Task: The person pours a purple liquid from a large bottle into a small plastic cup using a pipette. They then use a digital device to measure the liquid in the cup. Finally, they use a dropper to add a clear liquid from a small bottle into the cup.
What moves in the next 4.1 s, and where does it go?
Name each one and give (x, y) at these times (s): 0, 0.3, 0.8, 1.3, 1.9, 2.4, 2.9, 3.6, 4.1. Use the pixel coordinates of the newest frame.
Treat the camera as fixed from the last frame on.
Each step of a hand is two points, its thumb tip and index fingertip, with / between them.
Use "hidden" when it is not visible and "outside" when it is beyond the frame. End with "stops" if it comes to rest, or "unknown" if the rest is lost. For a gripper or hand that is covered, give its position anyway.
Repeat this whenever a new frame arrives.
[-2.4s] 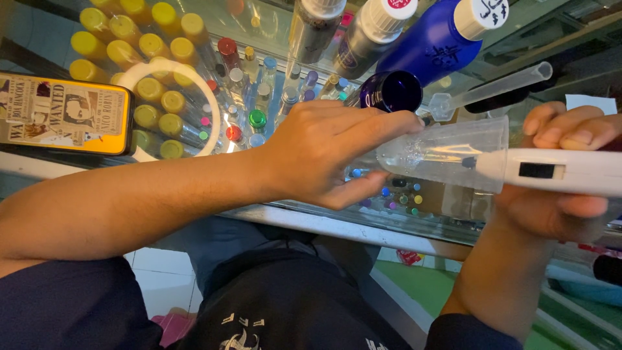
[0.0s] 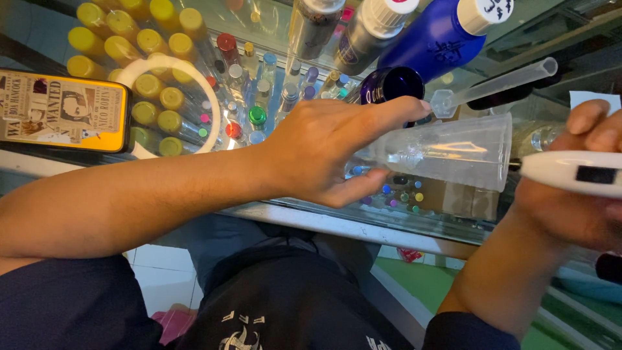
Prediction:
white handheld electric mixer: (579, 174) (557, 168) (563, 169) (587, 176) (557, 169) (580, 176) (580, 175) (560, 169) hidden
right hand: outside/(611, 165) (596, 205)/(583, 146) (606, 206)/(596, 150) outside/(615, 164) (601, 208)/(588, 147) outside/(605, 174) outside/(610, 166) (604, 205)/(592, 149) unknown

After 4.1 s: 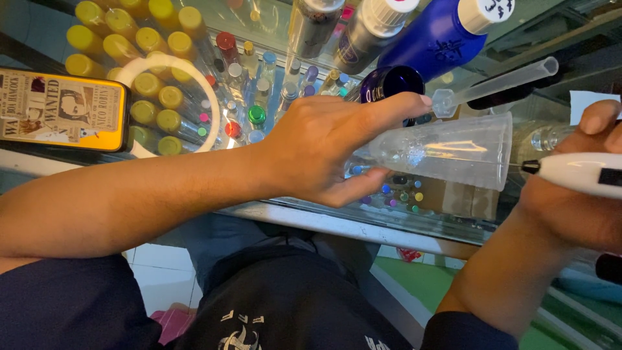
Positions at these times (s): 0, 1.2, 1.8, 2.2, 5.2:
clear plastic conical measuring cup: (442, 151) (442, 152) (441, 150) (443, 151) (426, 113)
white handheld electric mixer: hidden (568, 170) (574, 170) (589, 177) outside
left hand: (383, 162)/(414, 111) (382, 162)/(413, 111) (382, 162)/(413, 110) (382, 163)/(414, 109) (383, 155)/(396, 56)

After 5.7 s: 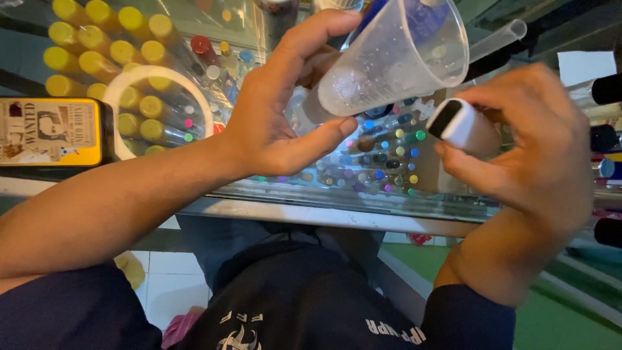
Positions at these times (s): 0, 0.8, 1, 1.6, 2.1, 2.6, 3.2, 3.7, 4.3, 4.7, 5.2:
clear plastic conical measuring cup: (384, 63) (351, 39) (342, 51) (159, 16) (175, 35) stops
white handheld electric mixer: (466, 129) (406, 142) (404, 143) (396, 135) hidden hidden hidden hidden hidden (427, 147) (427, 147)
dark purple wide-mouth bottle: (355, 101) (355, 101) (355, 101) (355, 101) (355, 101) (355, 101) (363, 92) (359, 106) (362, 121) (355, 125) (355, 128)
round black screw cap: hidden (376, 104) (376, 104) (376, 104) (376, 104) (376, 104) (384, 102) (404, 107) (391, 112) (384, 116) (386, 117)
left hand: (353, 121)/(347, 25) (338, 108)/(339, 23) (334, 108)/(321, 30) (196, 51)/(153, 16) (173, 94)/(61, 24) (377, 127)/(359, 62) (374, 116)/(366, 46) (369, 127)/(370, 61) (373, 154)/(374, 80) (372, 157)/(373, 84) (374, 159)/(375, 87)
right hand: (443, 143)/(462, 95) (398, 160)/(407, 122) (389, 155)/(389, 127) (405, 118)/(372, 105) (399, 107)/(391, 76) (406, 124)/(421, 86) (377, 132)/(391, 115) (397, 128)/(401, 123) (376, 149)/(402, 87) (373, 141)/(382, 113) (382, 148)/(385, 106)

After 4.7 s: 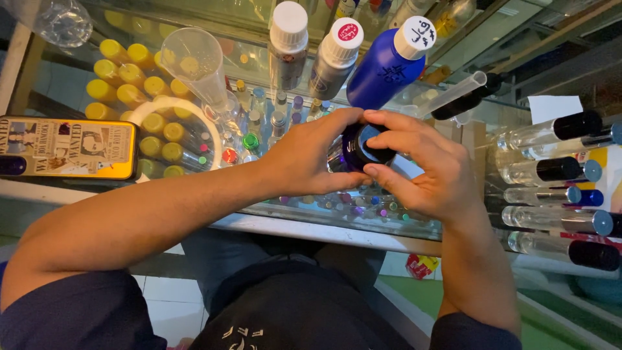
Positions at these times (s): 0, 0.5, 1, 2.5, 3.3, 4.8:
dark purple wide-mouth bottle: (350, 151) (351, 153) (352, 153) (355, 151) (357, 136) (360, 140)
round black screw cap: (375, 144) (377, 145) (379, 147) (377, 142) (370, 126) (371, 127)
slim clear graduated cylinder: (451, 95) (451, 95) (451, 95) hidden (456, 100) (359, 196)
left hand: (366, 180)/(367, 117) (368, 182)/(369, 120) (366, 181)/(371, 128) (365, 180)/(372, 99) (367, 166)/(366, 102) (349, 184)/(361, 117)
right hand: (367, 165)/(374, 141) (374, 171)/(376, 136) (367, 165)/(382, 137) (376, 166)/(381, 136) (462, 105)/(483, 73) (375, 150)/(392, 117)

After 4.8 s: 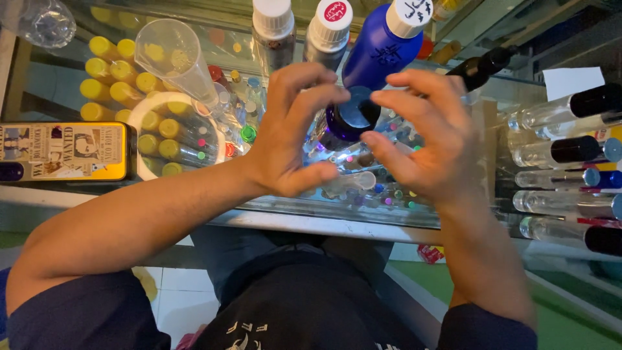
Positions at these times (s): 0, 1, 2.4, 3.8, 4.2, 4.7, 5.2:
dark purple wide-mouth bottle: (344, 122) (443, 77) (429, 69) stops
round black screw cap: (359, 108) (484, 63) (462, 45) stops
slim clear graduated cylinder: (348, 182) (348, 182) (348, 182) (346, 116) (347, 94) (347, 100) (349, 93)
small matte black bottle: (467, 75) hidden hidden (465, 86) (474, 91) (457, 135) (458, 138)
black dropper cap with pipette: (500, 57) hidden hidden (504, 62) (512, 74) (527, 116) (526, 115)
left hand: (332, 170)/(345, 98) (361, 188)/(360, 165) (365, 190)/(363, 171) (361, 123)/(356, 103) (347, 112)/(348, 77) (343, 159)/(327, 130) (340, 156)/(337, 129)
right hand: (365, 132)/(381, 96) (451, 75)/(493, 61) (440, 59)/(469, 35) (475, 71)/(494, 51) (498, 71)/(505, 57) (515, 120)/(526, 108) (520, 119)/(532, 106)

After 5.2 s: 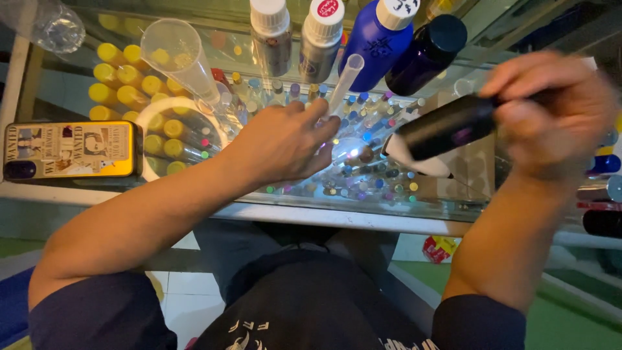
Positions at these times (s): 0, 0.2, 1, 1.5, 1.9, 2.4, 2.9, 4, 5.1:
small matte black bottle: (445, 128) (398, 171) (339, 153) (335, 157) (336, 150) (338, 144) (335, 150) (336, 146) (339, 147)
black dropper cap with pipette: (507, 104) (451, 144) (385, 139) (371, 146) (375, 137) (382, 126) (375, 134) (378, 128) (380, 129)
left hand: (335, 151)/(331, 124) (322, 163)/(331, 159) (358, 182)/(348, 150) (350, 186)/(346, 165) (350, 178)/(346, 157) (355, 174)/(351, 144) (334, 135)/(350, 146) (344, 169)/(352, 138) (352, 176)/(356, 130)
right hand: (502, 108)/(512, 94) (460, 136)/(457, 124) (372, 153)/(375, 128) (377, 159)/(365, 152) (368, 174)/(370, 122) (388, 135)/(386, 108) (381, 138)/(381, 123) (383, 125)/(385, 116) (383, 127)/(385, 116)

